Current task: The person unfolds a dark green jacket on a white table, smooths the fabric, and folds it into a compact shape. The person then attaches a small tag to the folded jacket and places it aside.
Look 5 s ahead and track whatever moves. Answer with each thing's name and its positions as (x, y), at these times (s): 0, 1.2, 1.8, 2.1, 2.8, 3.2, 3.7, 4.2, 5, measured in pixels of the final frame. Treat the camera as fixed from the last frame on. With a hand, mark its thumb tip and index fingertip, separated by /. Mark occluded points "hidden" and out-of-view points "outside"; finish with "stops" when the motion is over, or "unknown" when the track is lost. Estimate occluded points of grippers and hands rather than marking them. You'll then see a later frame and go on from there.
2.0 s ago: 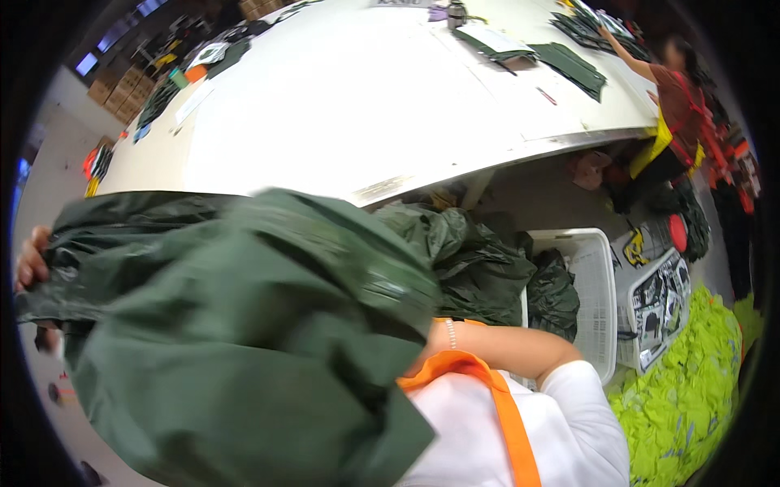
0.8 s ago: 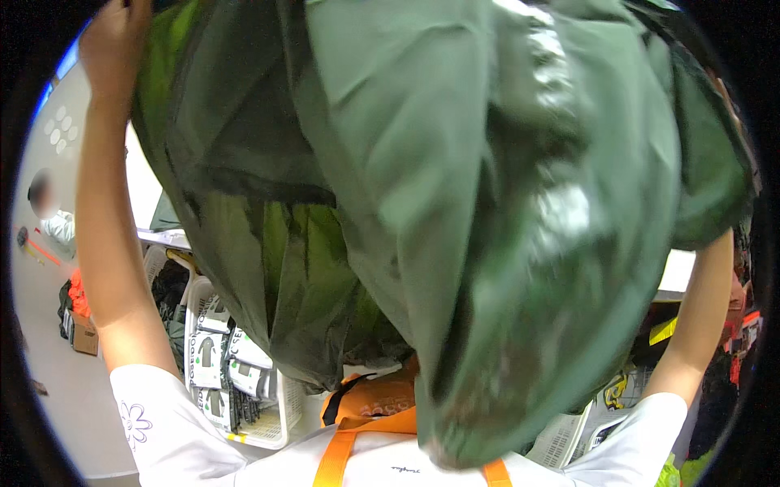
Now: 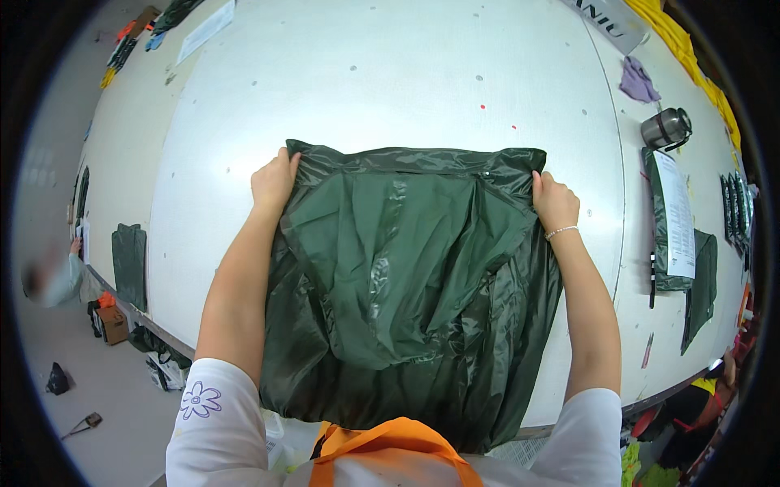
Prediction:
dark green jacket: (408, 286) (319, 367) (347, 334) (359, 326) (364, 327) (374, 319) (354, 337) (403, 316) (389, 329)
pink thread snips: (648, 349) (648, 349) (648, 349) (648, 349) (648, 349) (648, 349) (648, 349) (648, 349) (651, 327)
left hand: (298, 154)/(283, 162) (340, 391)/(347, 373) (315, 326)/(289, 299) (339, 324)/(329, 295) (381, 355)/(376, 346) (396, 325)/(398, 309) (358, 369)/(355, 354) (285, 258)/(280, 241) (358, 269)/(362, 266)
right hand: (533, 174)/(544, 189) (358, 325)/(366, 309) (477, 346)/(476, 313) (478, 287)/(487, 264) (505, 278)/(509, 283) (510, 264)/(521, 277) (495, 264)/(513, 255) (377, 383)/(374, 358) (648, 326)/(653, 321)

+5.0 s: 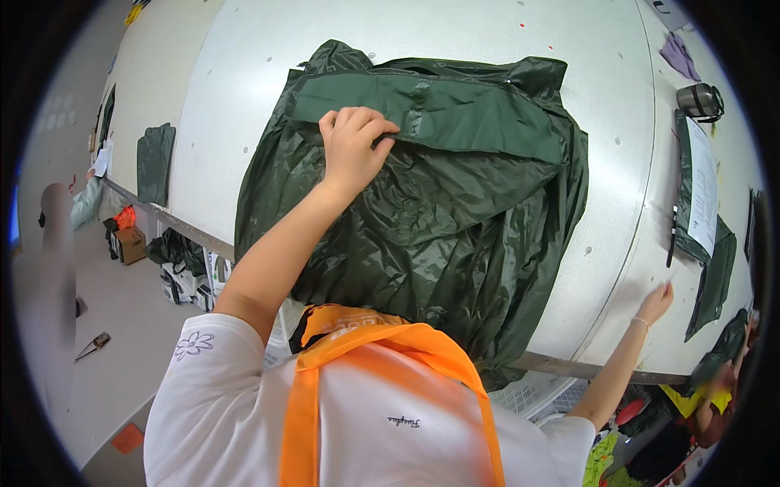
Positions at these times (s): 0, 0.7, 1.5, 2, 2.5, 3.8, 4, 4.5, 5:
dark green jacket: (412, 201) (371, 200) (363, 196) (384, 184) (417, 183) (369, 203) stops
pink thread snips: (667, 287) (392, 184) (370, 163) (397, 163) (412, 149) (398, 171) (401, 173) (393, 169) (384, 169)
left hand: (387, 138)/(391, 132) (399, 161)/(404, 168) (403, 163)/(409, 165) (397, 166)/(401, 169) (396, 163)/(403, 161) (403, 161)/(408, 161) (405, 163)/(410, 163) stops
right hand: (664, 285)/(669, 282) (427, 179)/(419, 166) (416, 158)/(407, 146) (412, 161)/(409, 154) (404, 157)/(417, 139) (417, 170)/(427, 162) (419, 170)/(428, 165) (419, 169)/(430, 162) (415, 167)/(424, 157)

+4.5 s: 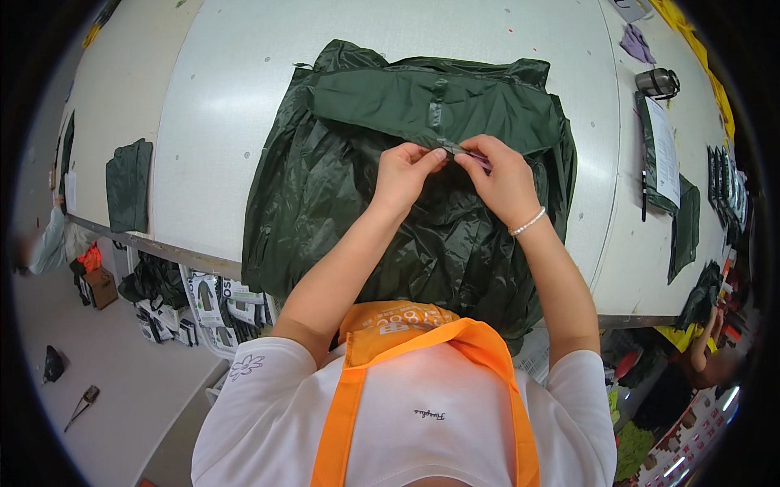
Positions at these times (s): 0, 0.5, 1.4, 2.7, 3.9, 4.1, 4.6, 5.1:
dark green jacket: (408, 195) (410, 196) (409, 197) (409, 198) (406, 196) (414, 195) (420, 183) (394, 184)
pink thread snips: (468, 153) (464, 153) (461, 154) (465, 162) (593, 162) (604, 194) (593, 208) (593, 208)
left hand: (441, 152)/(441, 153) (443, 153)/(445, 156) (442, 155)/(443, 157) (434, 159)/(441, 160) (429, 158)/(432, 159) (410, 165)/(410, 162) (320, 122)/(317, 111) (330, 116)/(321, 116)
right hand: (462, 157)/(468, 150) (459, 155)/(464, 146) (459, 160)/(463, 147) (460, 168)/(463, 153) (609, 147)/(598, 139) (599, 190)/(599, 191) (541, 147)/(543, 136) (462, 170)/(461, 133)

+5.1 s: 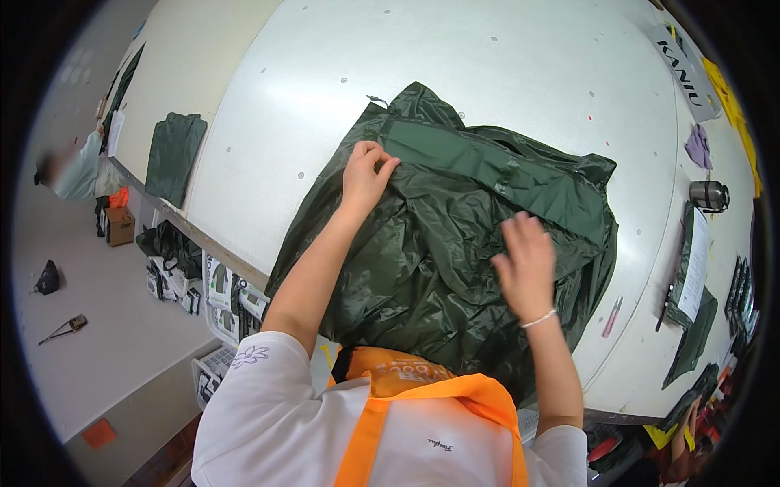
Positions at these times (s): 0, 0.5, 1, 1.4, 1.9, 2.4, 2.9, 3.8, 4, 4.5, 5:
dark green jacket: (439, 250) (479, 258) (454, 253) (455, 246) (451, 251) (443, 248) (439, 250) (439, 249) (451, 253) (463, 260) (465, 265)
pink thread snips: (612, 317) (613, 278) (609, 226) (506, 139) (490, 164) hidden hidden hidden hidden (610, 327) (610, 327)
left hand: (396, 162)/(386, 160) (391, 109)/(392, 112) (456, 131)/(454, 125) (460, 150)/(460, 144) (463, 143)/(464, 141) (453, 144)/(452, 137) (458, 156)/(455, 148) (453, 159)/(454, 156) (368, 116)/(361, 106) (402, 169)/(391, 168) (477, 175)/(481, 151)
right hand: (507, 257)/(518, 222) (621, 291)/(631, 285) (620, 217)/(621, 205) (485, 146)/(485, 136) (476, 165)/(476, 154) (495, 157)/(497, 147) (477, 158)/(480, 154) (490, 165)/(493, 159) (584, 200)/(588, 194) (604, 274)/(603, 274) (522, 228)/(522, 196)

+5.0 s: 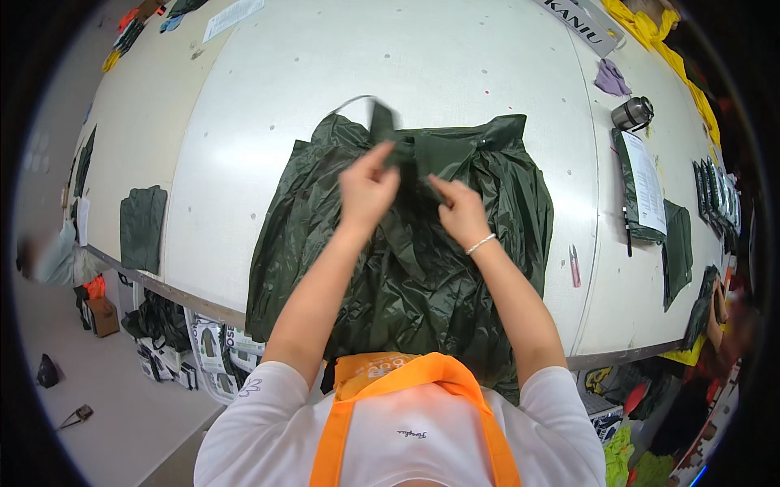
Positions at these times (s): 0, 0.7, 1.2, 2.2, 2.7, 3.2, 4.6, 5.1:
dark green jacket: (402, 250) (402, 256) (399, 257) (406, 249) (408, 240) (414, 234) (414, 229) (408, 232)
left hand: (388, 171)/(385, 151) (419, 193)/(422, 193) (412, 239)/(418, 228) (419, 202)/(421, 188) (400, 141)/(396, 131) (401, 120)/(392, 118) (468, 154)/(463, 136) (477, 131)/(468, 133)
right hand: (447, 205)/(437, 177) (432, 228)/(437, 230) (429, 218)/(437, 205) (427, 185)/(431, 184) (424, 169)/(427, 163) (425, 166)/(429, 158) (479, 137)/(480, 131) (486, 135)/(487, 132)

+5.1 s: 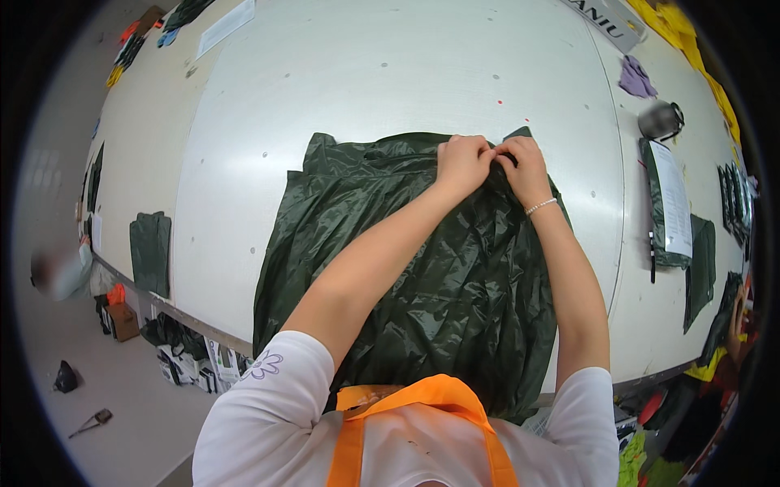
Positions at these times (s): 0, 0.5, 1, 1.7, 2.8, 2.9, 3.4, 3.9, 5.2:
dark green jacket: (412, 268) (413, 273) (412, 276) (412, 278) (389, 266) (388, 265) (373, 274) (369, 301) (368, 409)
pink thread snips: hidden hidden hidden (589, 271) (370, 151) (365, 152) (343, 130) (339, 137) (350, 385)
left hand: (488, 151)/(479, 153) (399, 155)/(394, 157) (371, 159)/(359, 155) (307, 181)/(297, 175) (357, 150)/(357, 150) (357, 150)/(358, 149) (373, 198)/(366, 201) (311, 201)/(319, 180) (320, 352)/(327, 334)
right hand: (499, 156)/(500, 152) (511, 159)/(512, 156) (526, 174)/(527, 167) (589, 274)/(595, 267) (375, 154)/(386, 149) (372, 153)/(384, 149) (338, 141)/(353, 118) (338, 154)/(355, 155) (358, 354)/(374, 339)

